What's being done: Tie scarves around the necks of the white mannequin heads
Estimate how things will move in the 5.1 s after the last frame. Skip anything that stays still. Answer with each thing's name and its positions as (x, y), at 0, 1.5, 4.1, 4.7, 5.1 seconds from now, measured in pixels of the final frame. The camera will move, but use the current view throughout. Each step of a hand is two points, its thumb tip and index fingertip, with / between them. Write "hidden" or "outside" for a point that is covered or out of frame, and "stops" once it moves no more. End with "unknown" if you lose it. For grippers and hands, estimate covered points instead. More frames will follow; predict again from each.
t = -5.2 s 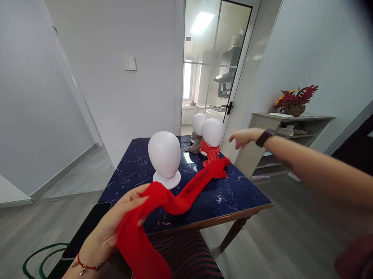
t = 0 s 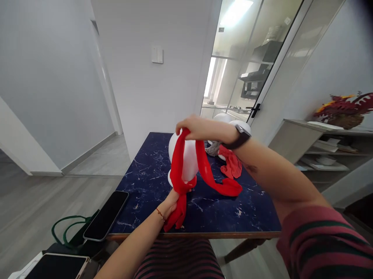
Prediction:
bright red scarf: (180, 174) (184, 186) (189, 181) (179, 185) (182, 186)
right hand: (185, 137)/(180, 137) (217, 150)/(215, 151) (216, 136)/(213, 136) (173, 126)/(173, 129) unknown

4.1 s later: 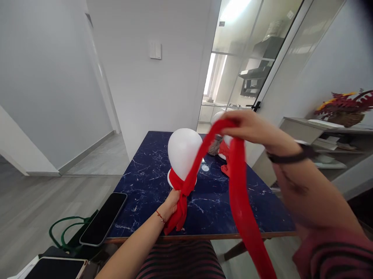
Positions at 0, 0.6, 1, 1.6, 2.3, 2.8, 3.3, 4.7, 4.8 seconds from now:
bright red scarf: (189, 182) (179, 186) (182, 186) (187, 189) (186, 200) (181, 201) (181, 196) (181, 192) (181, 193)
left hand: (189, 190)/(187, 182) (185, 190)/(186, 191) (187, 188)/(187, 191) (189, 188)/(187, 190) (180, 189)/(185, 186) (175, 195)/(183, 198) (180, 203)/(182, 204) (164, 198)/(167, 187) (168, 197)/(174, 183)
right hand: (219, 136)/(216, 136) (172, 125)/(172, 128) unknown

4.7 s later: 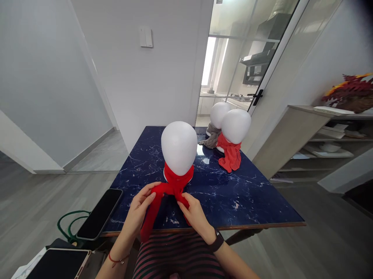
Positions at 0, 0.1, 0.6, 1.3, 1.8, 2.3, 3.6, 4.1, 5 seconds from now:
bright red scarf: (174, 188) (174, 188) (176, 191) (176, 192) (177, 192) (178, 188) (176, 181) (177, 179) (177, 192)
left hand: (156, 194)/(160, 183) (160, 193)/(166, 179) (172, 190)/(181, 181) (173, 187)/(178, 181) (173, 186)/(176, 181) (174, 186)/(169, 181) (160, 181)/(163, 181) (157, 180)/(158, 186) (172, 187)/(173, 186)
right hand: (180, 201)/(178, 200) (180, 204)/(178, 203) (177, 200)/(175, 198) (179, 188)/(180, 181) (177, 187)/(175, 184) (178, 187)/(176, 188) (184, 184)/(188, 183) (192, 176)/(192, 175) (178, 208)/(176, 203)

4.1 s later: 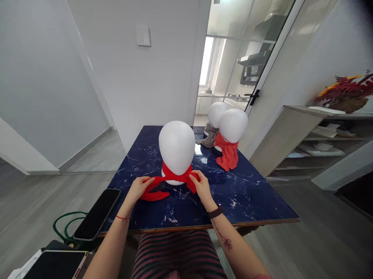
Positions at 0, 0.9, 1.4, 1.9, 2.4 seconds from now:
bright red scarf: (175, 178) (175, 191) (174, 193) (175, 196) (175, 197)
left hand: (156, 180)/(156, 185) (170, 186)/(172, 186) (175, 185)/(173, 181) (175, 191)/(175, 184) (169, 184)/(163, 165)
right hand: (190, 175)/(190, 174) (177, 207)/(175, 202) (176, 198)/(180, 193) outside/(162, 262) (181, 180)/(187, 162)

